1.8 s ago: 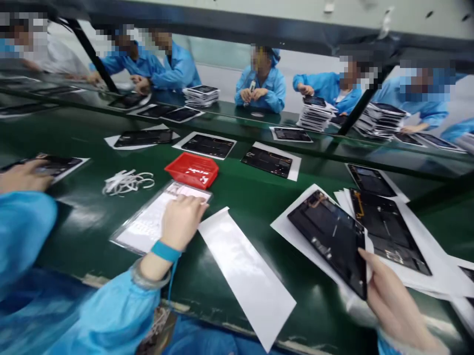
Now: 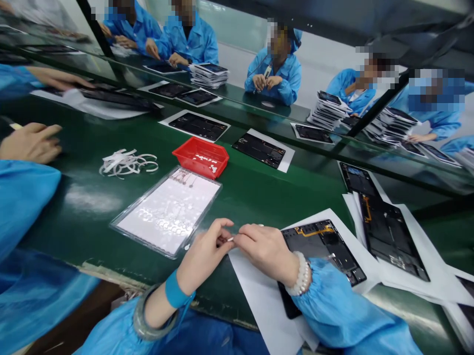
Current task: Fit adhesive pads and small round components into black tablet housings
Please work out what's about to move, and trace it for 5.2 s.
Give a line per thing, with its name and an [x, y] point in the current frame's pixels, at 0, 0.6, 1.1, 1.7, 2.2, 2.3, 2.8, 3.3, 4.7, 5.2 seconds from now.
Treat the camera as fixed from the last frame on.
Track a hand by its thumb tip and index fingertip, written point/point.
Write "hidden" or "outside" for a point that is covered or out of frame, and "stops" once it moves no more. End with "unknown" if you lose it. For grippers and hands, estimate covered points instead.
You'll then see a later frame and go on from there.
black tablet housing on white paper: [360, 180] [360, 180] [360, 180] [360, 180] [360, 180] [360, 180] [360, 180] [360, 180] [360, 180] [350, 189]
white backing sheet with gray adhesive pads: [259, 296] [256, 281] stops
left hand: [232, 240]/[233, 227] [269, 272]/[280, 269] [268, 273]/[280, 269] [269, 272]/[279, 268] [268, 272]/[279, 269] [269, 271]/[279, 269] [267, 275]/[278, 272] [275, 276]/[279, 273] [280, 270]/[277, 268] unknown
right hand: [237, 242]/[238, 246] [287, 256]/[288, 263] [288, 256]/[286, 263] [287, 256]/[286, 264] [288, 256]/[286, 264] [288, 256]/[286, 264] [288, 256]/[286, 264] [308, 243]/[309, 250] [326, 197]/[326, 205] unknown

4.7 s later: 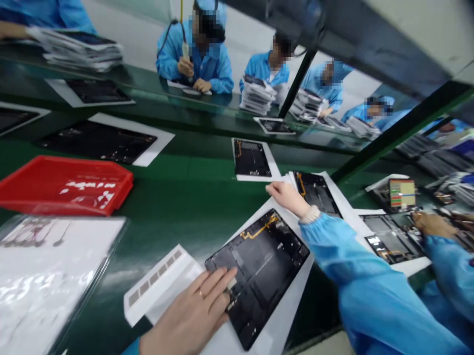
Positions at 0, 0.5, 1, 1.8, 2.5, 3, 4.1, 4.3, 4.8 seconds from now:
black tablet housing on white paper: [252, 158] [258, 173] [268, 196] [262, 270] stops
white backing sheet with gray adhesive pads: [174, 301] [174, 301] [174, 301] [194, 329] [196, 328] [196, 327] [192, 322] stops
small gray adhesive pad: hidden hidden hidden hidden hidden hidden [218, 289] [216, 292] [229, 282]

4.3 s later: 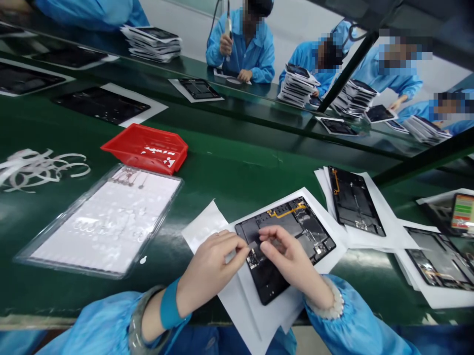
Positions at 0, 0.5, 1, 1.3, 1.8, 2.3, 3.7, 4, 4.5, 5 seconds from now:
small gray adhesive pad: [247, 248] [255, 248] stops
left hand: [246, 248]/[244, 260] [241, 264]/[250, 260] [239, 265]/[250, 259] [239, 264]/[250, 260] [241, 267]/[253, 263] [252, 271]/[254, 262] [249, 266]/[252, 258] [251, 264]/[253, 258] [255, 277]/[256, 262] [125, 183]/[125, 186]
right hand: [260, 244]/[258, 238] [261, 245]/[262, 255] [260, 245]/[260, 255] [260, 245]/[261, 255] [259, 245]/[261, 256] [279, 227]/[279, 236] [277, 228]/[278, 236] [277, 229]/[277, 235] [277, 229]/[277, 237] [274, 232]/[278, 237]

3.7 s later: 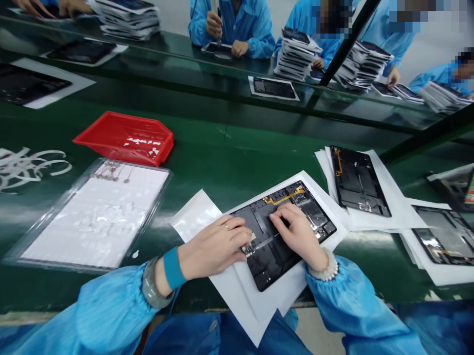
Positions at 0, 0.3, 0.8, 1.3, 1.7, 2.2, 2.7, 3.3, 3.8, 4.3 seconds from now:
small round component with wires: hidden hidden hidden hidden [107, 170] [81, 191] [76, 200] [88, 222] [115, 223] [134, 230]
left hand: [245, 255]/[246, 247] [246, 253]/[247, 247] [251, 265]/[251, 250] [105, 178]/[107, 181] [117, 177]/[111, 172] [70, 189]/[87, 203] [65, 211]/[91, 207] [53, 222]/[78, 215] [98, 239]/[119, 227] [99, 239]/[122, 216]
right hand: [273, 215]/[274, 223] [273, 216]/[274, 223] [273, 216]/[274, 224] [270, 220]/[275, 224] [263, 211]/[270, 218] [118, 220]/[126, 230] [82, 194]/[93, 201] [101, 223]/[100, 232] [132, 227]/[130, 238] [149, 234]/[143, 247]

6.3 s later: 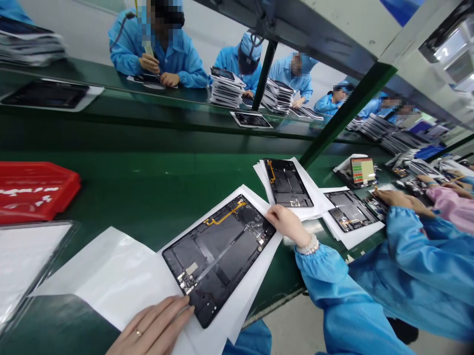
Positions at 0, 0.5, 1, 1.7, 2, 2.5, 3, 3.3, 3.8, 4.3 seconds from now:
black tablet housing on white paper: [220, 256] [184, 204] [150, 154] stops
small round component with wires: hidden hidden outside outside outside outside outside [36, 338] [261, 242] [261, 248]

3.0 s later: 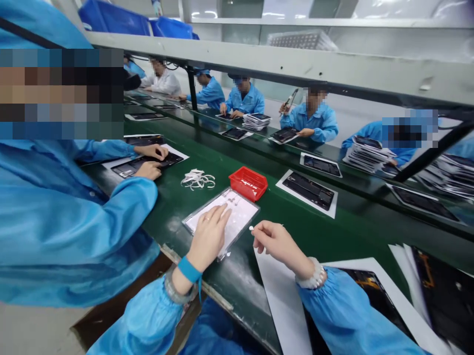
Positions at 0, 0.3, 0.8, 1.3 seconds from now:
small round component with wires: [251, 229] [281, 255] [408, 342] [393, 352]
left hand: [221, 222]/[232, 213] [278, 258]/[280, 261] [332, 349]/[331, 325] [321, 350]/[319, 332]
right hand: [252, 232]/[255, 239] [282, 256]/[283, 264] [406, 342]/[404, 352] [392, 347]/[396, 354]

